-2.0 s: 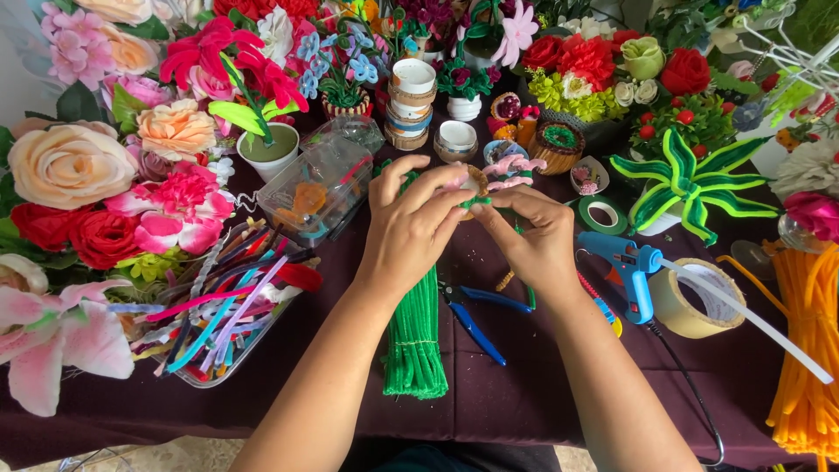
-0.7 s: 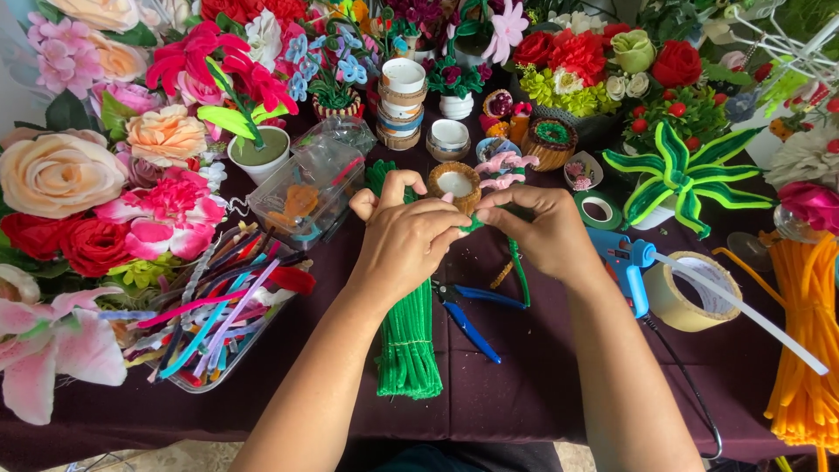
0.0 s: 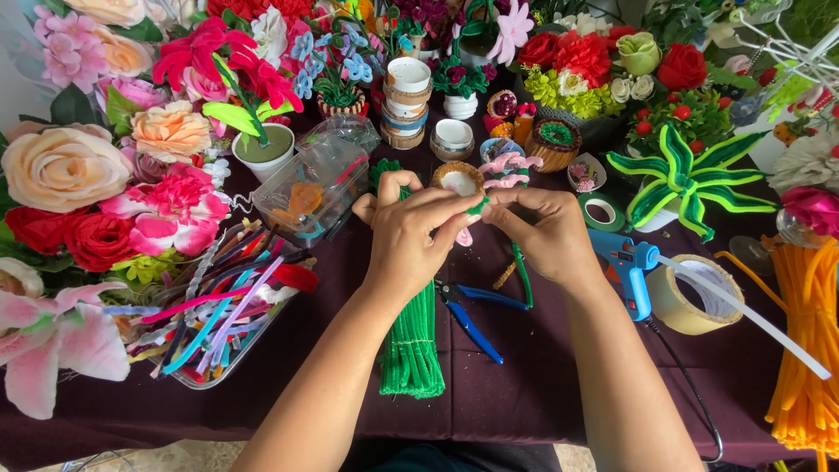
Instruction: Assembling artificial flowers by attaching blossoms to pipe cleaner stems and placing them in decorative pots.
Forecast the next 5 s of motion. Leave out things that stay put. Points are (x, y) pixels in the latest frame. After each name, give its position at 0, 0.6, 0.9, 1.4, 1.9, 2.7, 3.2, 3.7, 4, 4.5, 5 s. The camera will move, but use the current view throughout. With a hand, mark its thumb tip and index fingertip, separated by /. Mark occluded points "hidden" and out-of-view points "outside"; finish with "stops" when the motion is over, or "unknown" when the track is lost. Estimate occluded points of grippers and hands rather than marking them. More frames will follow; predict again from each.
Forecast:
pink pipe cleaner flower with green stem: (473, 210) (468, 222) (472, 221) (469, 216) (468, 224) (468, 214) (457, 174) (446, 176) (437, 173) (444, 179) (437, 180)
left hand: (469, 215)/(479, 202) (455, 228)/(460, 227) (462, 230)/(464, 223) (458, 217)/(463, 215) (460, 230)/(469, 224) (459, 214)/(486, 191) (475, 200)/(467, 191) (465, 192)/(470, 201) (459, 188)/(460, 189) (467, 195)/(465, 216) (459, 185)/(464, 209)
right hand: (479, 205)/(477, 199) (479, 213)/(478, 211) (486, 210)/(479, 210) (482, 221)/(480, 219) (487, 217)/(481, 227) (484, 219)/(482, 229) (480, 198)/(476, 195) (464, 211)/(456, 213) (457, 212)/(459, 201) (465, 199)/(462, 196) (473, 199)/(463, 203)

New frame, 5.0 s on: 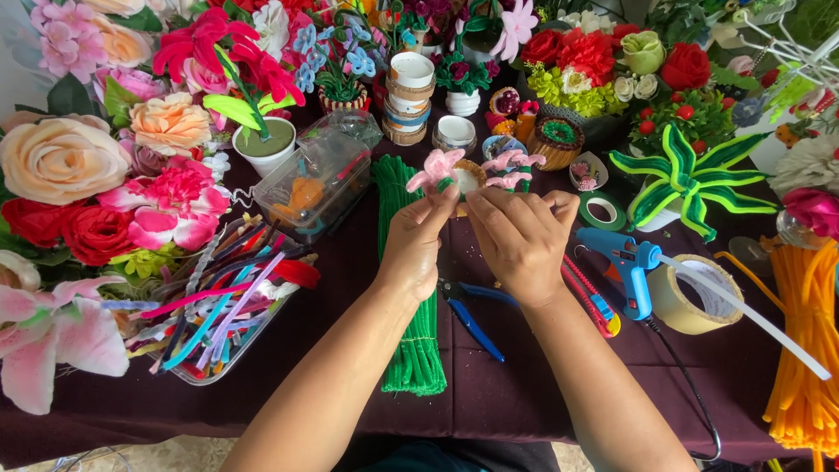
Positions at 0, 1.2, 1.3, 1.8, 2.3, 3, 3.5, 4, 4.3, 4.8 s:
pink pipe cleaner flower with green stem: (442, 177) (452, 173) (442, 168) (409, 155) (374, 146) (385, 162) (384, 167) (384, 147) (399, 161) (393, 152)
single green pipe cleaner: hidden hidden hidden hidden hidden hidden (396, 436) (581, 230) (510, 261) (506, 273)
bundle of green pipe cleaners: (418, 315) (418, 315) (418, 315) (418, 315) (418, 315) (406, 284) (401, 291) stops
left hand: (463, 182)/(468, 207) (461, 188)/(452, 201) (464, 185)/(463, 202) (419, 168)/(424, 176) (396, 159)/(396, 151) (403, 175)/(400, 182) (400, 178)/(401, 183) (398, 166)/(400, 162) (411, 179)/(421, 179) (409, 169)/(417, 158)
right hand: (478, 196)/(467, 201) (464, 203)/(458, 207) (454, 206)/(452, 210) (444, 266)/(442, 263) (404, 278)/(384, 277) (374, 293)/(371, 299) (406, 380)/(412, 378) (588, 209)/(587, 244) (508, 208)/(502, 216) (462, 247)/(453, 236)

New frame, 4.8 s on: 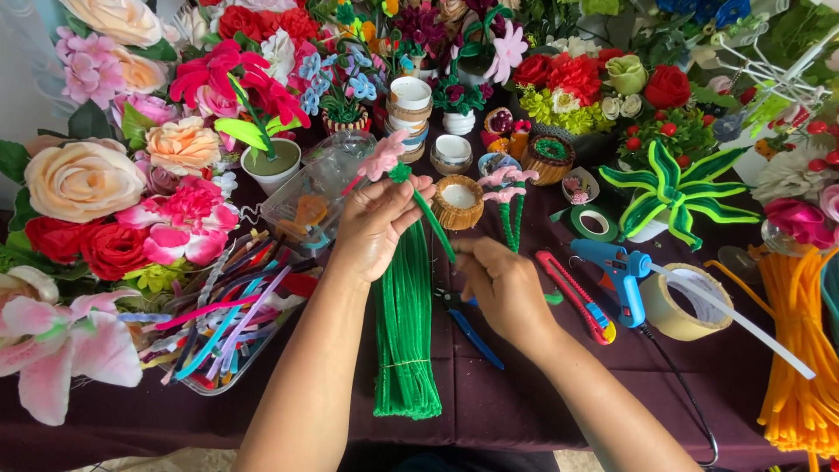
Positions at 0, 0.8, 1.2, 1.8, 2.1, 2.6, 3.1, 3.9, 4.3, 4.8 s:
pink pipe cleaner flower with green stem: (396, 169) (388, 164) (417, 181) (427, 184) (405, 173) (370, 159) (458, 165) (473, 167) (427, 169) (423, 168)
single green pipe cleaner: (505, 282) (468, 268) (466, 300) (467, 293) (478, 283) (495, 234) (481, 218) (489, 218) (493, 211) (500, 208)
left hand: (411, 185)/(418, 175) (405, 179)/(410, 166) (435, 197)/(443, 188) (446, 200)/(443, 217) (426, 183)/(439, 181) (389, 171)/(386, 154) (441, 192)/(439, 164) (460, 213)/(455, 191) (439, 200)/(437, 192) (437, 197)/(436, 192)
right hand: (462, 258)/(453, 248) (509, 273)/(496, 256) (446, 215)/(436, 231) (452, 223)/(434, 226) (449, 232)/(436, 232) (458, 217)/(458, 209) (441, 227)/(442, 216) (446, 218)/(451, 214) (451, 214)/(454, 204) (463, 205)/(463, 195)

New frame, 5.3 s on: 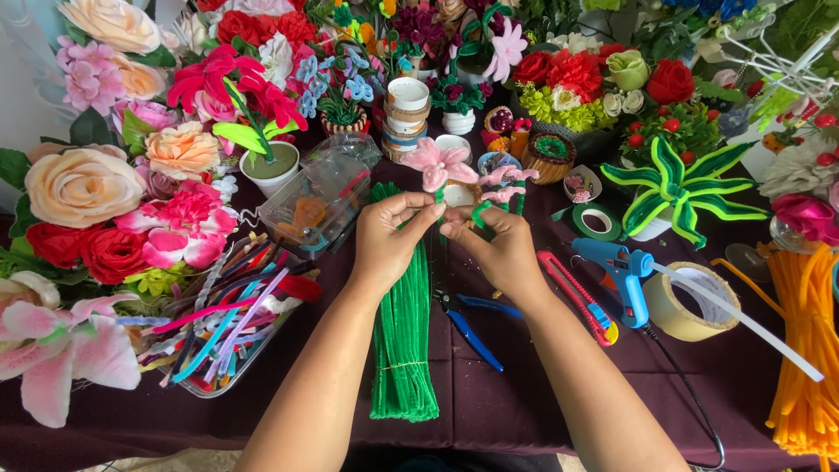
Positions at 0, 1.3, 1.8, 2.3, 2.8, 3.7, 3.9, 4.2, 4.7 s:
pink pipe cleaner flower with green stem: (439, 178) (458, 213) (456, 211) (431, 186) (442, 187) (450, 188) stops
single green pipe cleaner: (478, 216) (472, 241) (470, 240) (458, 212) (502, 223) (547, 271) (549, 268) (556, 258) (546, 278)
left hand: (443, 208)/(440, 201) (416, 209)/(415, 194) (447, 232)/(449, 213) (431, 213)/(431, 197) (445, 221)/(443, 200) (453, 221)/(450, 201) (452, 222)/(449, 201) (447, 212)/(448, 199) (446, 212)/(447, 200)
right hand: (440, 227)/(446, 216) (445, 242)/(455, 244) (434, 237)/(438, 229) (466, 209)/(462, 220) (468, 203)/(469, 200) (465, 209)/(464, 202) (463, 209)/(463, 203) (463, 211)/(457, 210) (457, 215)/(456, 213)

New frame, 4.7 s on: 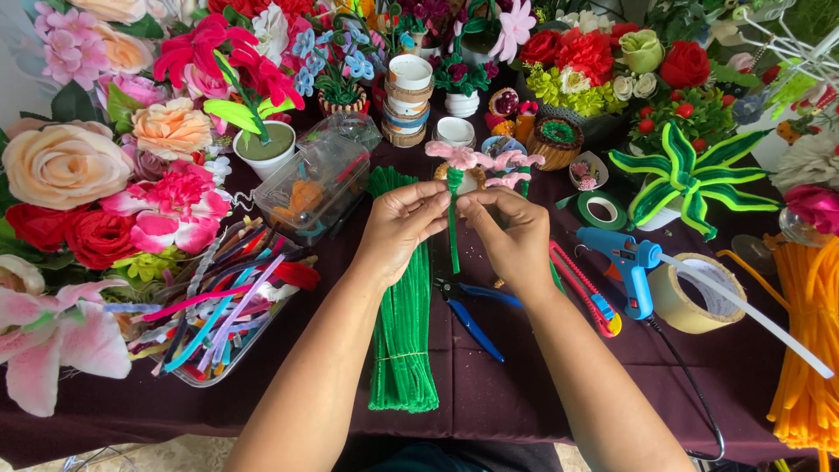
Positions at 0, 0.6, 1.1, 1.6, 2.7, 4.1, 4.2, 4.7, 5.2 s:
pink pipe cleaner flower with green stem: (455, 174) (455, 186) (480, 170) (463, 175) (461, 181) (467, 187) (463, 187) (466, 189) (461, 180)
single green pipe cleaner: (552, 269) (488, 213) (549, 276) (548, 275) (466, 199) (473, 196) (469, 198) (469, 200) (502, 212)
left hand: (449, 198)/(451, 186) (455, 209)/(454, 197) (460, 200)/(464, 183) (465, 198)/(465, 190) (457, 202)/(463, 204) (458, 207)/(462, 218) (456, 206)/(462, 218) (458, 210)/(463, 218) (455, 200)/(464, 211)
right hand: (461, 201)/(460, 199) (453, 208)/(450, 210) (478, 189)/(474, 196) (467, 199)/(465, 202) (470, 196)/(467, 199) (470, 208)/(462, 204) (467, 210)/(460, 206) (461, 207)/(472, 211) (464, 202)/(463, 199)

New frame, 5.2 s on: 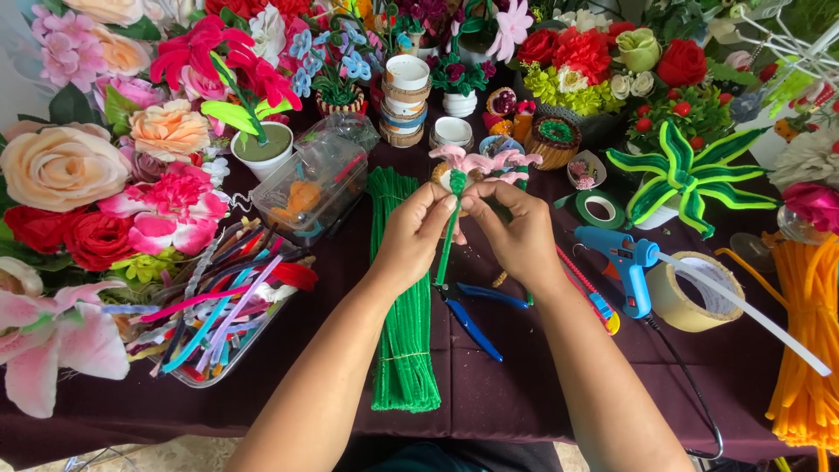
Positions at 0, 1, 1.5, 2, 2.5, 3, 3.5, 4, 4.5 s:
pink pipe cleaner flower with green stem: (458, 178) (465, 175) (462, 175) (467, 174) (460, 176) (453, 185) (437, 174) (455, 176) (465, 194)
single green pipe cleaner: (498, 210) (497, 209) (493, 212) (494, 212) (491, 211) (490, 215) (487, 211) (509, 210) (507, 288)
left hand: (452, 199)/(461, 209) (461, 195)/(462, 206) (451, 195)/(451, 204) (445, 198)/(449, 209) (446, 196)/(452, 210) (460, 203)/(458, 197) (448, 191)/(449, 186) (469, 201)/(471, 202) (461, 196)/(466, 179)
right hand: (460, 200)/(460, 198) (455, 195)/(458, 191) (458, 195)/(458, 199) (461, 193)/(460, 196) (455, 193)/(453, 196) (454, 201)/(456, 206) (459, 201)/(456, 193) (476, 187)/(471, 185) (469, 186)/(462, 196)

